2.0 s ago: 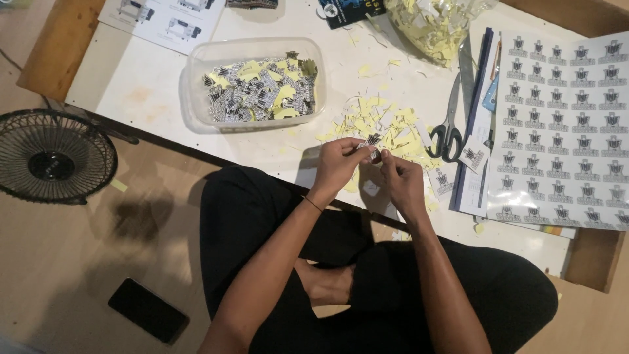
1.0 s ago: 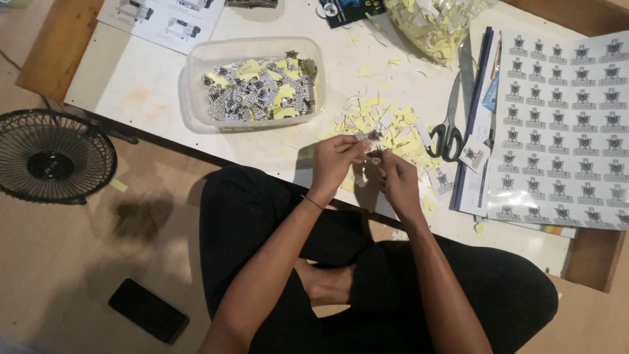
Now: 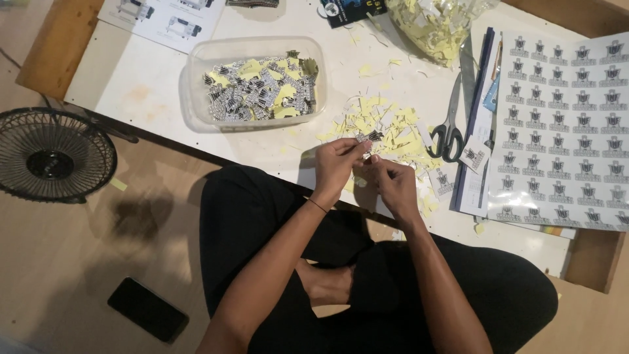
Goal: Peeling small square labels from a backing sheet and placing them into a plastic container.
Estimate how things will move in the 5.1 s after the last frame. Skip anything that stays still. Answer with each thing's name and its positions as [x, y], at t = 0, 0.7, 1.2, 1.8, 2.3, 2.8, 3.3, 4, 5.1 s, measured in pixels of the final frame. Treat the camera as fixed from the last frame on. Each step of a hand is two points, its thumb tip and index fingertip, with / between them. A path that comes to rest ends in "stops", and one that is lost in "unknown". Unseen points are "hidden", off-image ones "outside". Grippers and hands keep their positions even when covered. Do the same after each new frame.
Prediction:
small black thread snips: [374, 159] [372, 160] [373, 161] [371, 161] [375, 158] [401, 158] [404, 163] [373, 89] [444, 159]
trimmed black-and-white logo label: [371, 139] [367, 138] [370, 143] [371, 145] [368, 139] [383, 150] [382, 149] [349, 71] hidden
square white logo label: [475, 154] [475, 154] [475, 154] [475, 154] [475, 154] [475, 154] [475, 154] [475, 154] [461, 150]
left hand: [371, 143]/[364, 146] [367, 142]/[361, 145] [368, 150]/[361, 147] [368, 150]/[362, 148] [366, 145]/[359, 145] [377, 152]/[376, 152] [375, 147]/[372, 143] [372, 132]/[374, 152] [375, 157]/[388, 153]
right hand: [374, 153]/[376, 188] [373, 155]/[369, 184] [372, 156]/[377, 190] [371, 157]/[377, 190] [378, 153]/[380, 184] [387, 154]/[385, 158] [396, 148]/[394, 156] [365, 85]/[368, 76] [439, 163]/[448, 155]

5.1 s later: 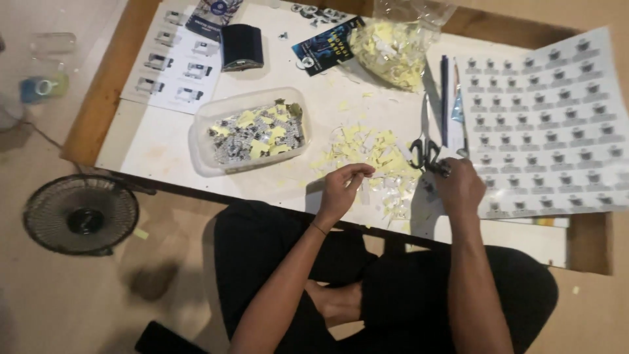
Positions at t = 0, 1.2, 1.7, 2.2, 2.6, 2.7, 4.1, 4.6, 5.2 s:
small black thread snips: [440, 169] [396, 169] [397, 171] [404, 172] [395, 169] [391, 171] [361, 168] stops
square white logo label: [449, 156] [368, 159] [366, 162] [369, 169] [358, 159] [356, 159] [329, 151] stops
left hand: [362, 174]/[373, 169] [358, 167]/[347, 150] [347, 162]/[344, 150] [358, 172]/[352, 163] [353, 165]/[349, 151] [353, 166]/[347, 150] [341, 156]/[336, 157] [351, 160]/[347, 158] [349, 161]/[347, 160]
right hand: [435, 174]/[444, 164] [376, 166]/[381, 164] [381, 164]/[382, 160] [393, 156]/[386, 153] [373, 165]/[374, 172] [363, 172]/[371, 172] [364, 165]/[355, 162] [367, 163]/[355, 178] [365, 165]/[356, 183]

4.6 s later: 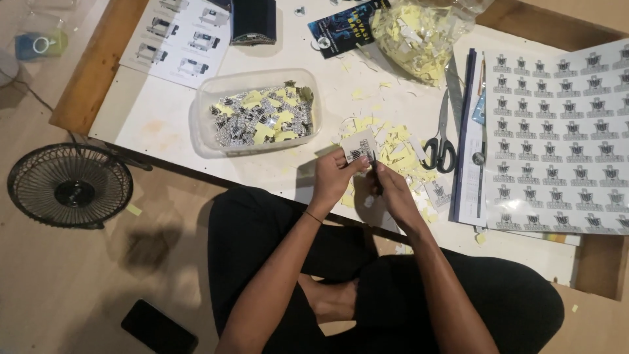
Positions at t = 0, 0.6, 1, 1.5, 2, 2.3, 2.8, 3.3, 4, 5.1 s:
square white logo label: [359, 149] [358, 150] [359, 152] [358, 154] [359, 155] [360, 156] [361, 156] [361, 156] [359, 157] [364, 164]
left hand: [367, 160]/[362, 158] [365, 161]/[361, 160] [365, 164]/[361, 163] [364, 166]/[360, 165] [366, 166]/[362, 166] [366, 167]/[362, 165] [367, 168]/[362, 166] [369, 167]/[364, 165] [361, 157]/[356, 145] [365, 163]/[360, 151]
right hand: [382, 166]/[366, 179] [380, 167]/[367, 184] [380, 170]/[368, 189] [377, 171]/[370, 191] [378, 171]/[370, 191] [378, 172]/[372, 192] [379, 172]/[374, 193] [378, 169]/[373, 193] [377, 172]/[372, 195] [384, 172]/[378, 194]

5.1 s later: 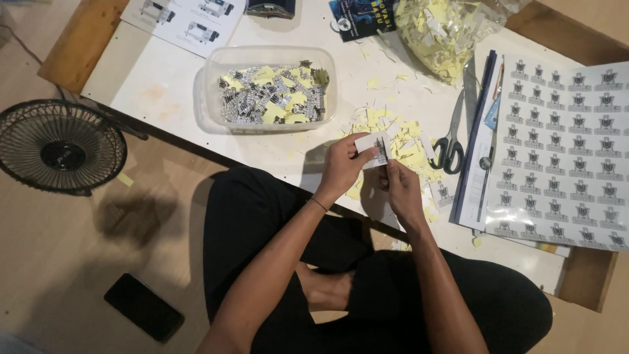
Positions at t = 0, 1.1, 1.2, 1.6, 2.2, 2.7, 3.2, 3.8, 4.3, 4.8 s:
small black thread snips: [385, 155] [385, 155] [385, 155] [386, 155] [389, 153] [391, 154] [407, 156] [389, 161] [381, 162] [380, 160]
square white logo label: [372, 149] [372, 150] [373, 150] [373, 151] [376, 154] [379, 160] [378, 159] [370, 144] stops
left hand: [374, 149]/[369, 136] [374, 151]/[370, 138] [375, 150]/[370, 137] [375, 151]/[371, 139] [377, 155]/[374, 143] [382, 161]/[380, 149] [383, 168]/[379, 151] [372, 147]/[369, 146] stops
right hand: [392, 160]/[384, 182] [391, 160]/[383, 183] [390, 160]/[383, 183] [391, 160]/[381, 183] [395, 158]/[383, 182] [397, 155]/[385, 180] [396, 157]/[392, 164] [399, 157]/[382, 172] [390, 161]/[370, 169] [387, 159]/[370, 173]

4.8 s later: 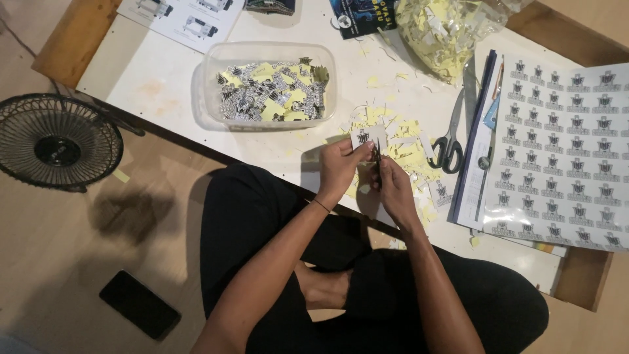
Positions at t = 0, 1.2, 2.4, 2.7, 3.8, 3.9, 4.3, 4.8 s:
small black thread snips: [378, 159] [378, 159] [378, 159] [384, 157] [391, 156] [401, 154] [403, 156] [389, 157]
square white logo label: [368, 140] [368, 141] [367, 142] [373, 147] [374, 154] [376, 161] [376, 146] [370, 143]
left hand: [372, 144]/[367, 148] [373, 147]/[368, 151] [372, 148]/[368, 149] [380, 153]/[375, 158] [382, 161]/[372, 169] [386, 168]/[370, 177] [371, 150]/[369, 144] [370, 143]/[365, 137]
right hand: [385, 159]/[368, 172] [384, 160]/[370, 177] [385, 161]/[370, 172] [392, 157]/[376, 175] [398, 154]/[383, 170] [386, 154]/[385, 161] [390, 156]/[388, 164] [398, 154]/[378, 162]

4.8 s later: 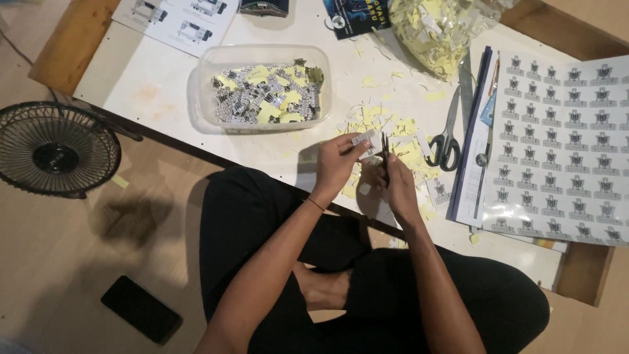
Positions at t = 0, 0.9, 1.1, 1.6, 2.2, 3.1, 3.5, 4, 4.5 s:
left hand: [366, 144]/[362, 138] [362, 141]/[358, 134] [362, 141]/[359, 134] [364, 142]/[360, 135] [363, 142]/[359, 126] [352, 135]/[352, 127] [356, 136]/[358, 128] [368, 145]/[368, 137] [370, 149]/[367, 138]
right hand: [394, 154]/[375, 163] [387, 158]/[364, 163] [387, 158]/[366, 160] [384, 158]/[366, 166] [383, 155]/[367, 172] [389, 158]/[369, 168] [387, 159]/[367, 168] [387, 157]/[374, 178] [384, 157]/[375, 181]

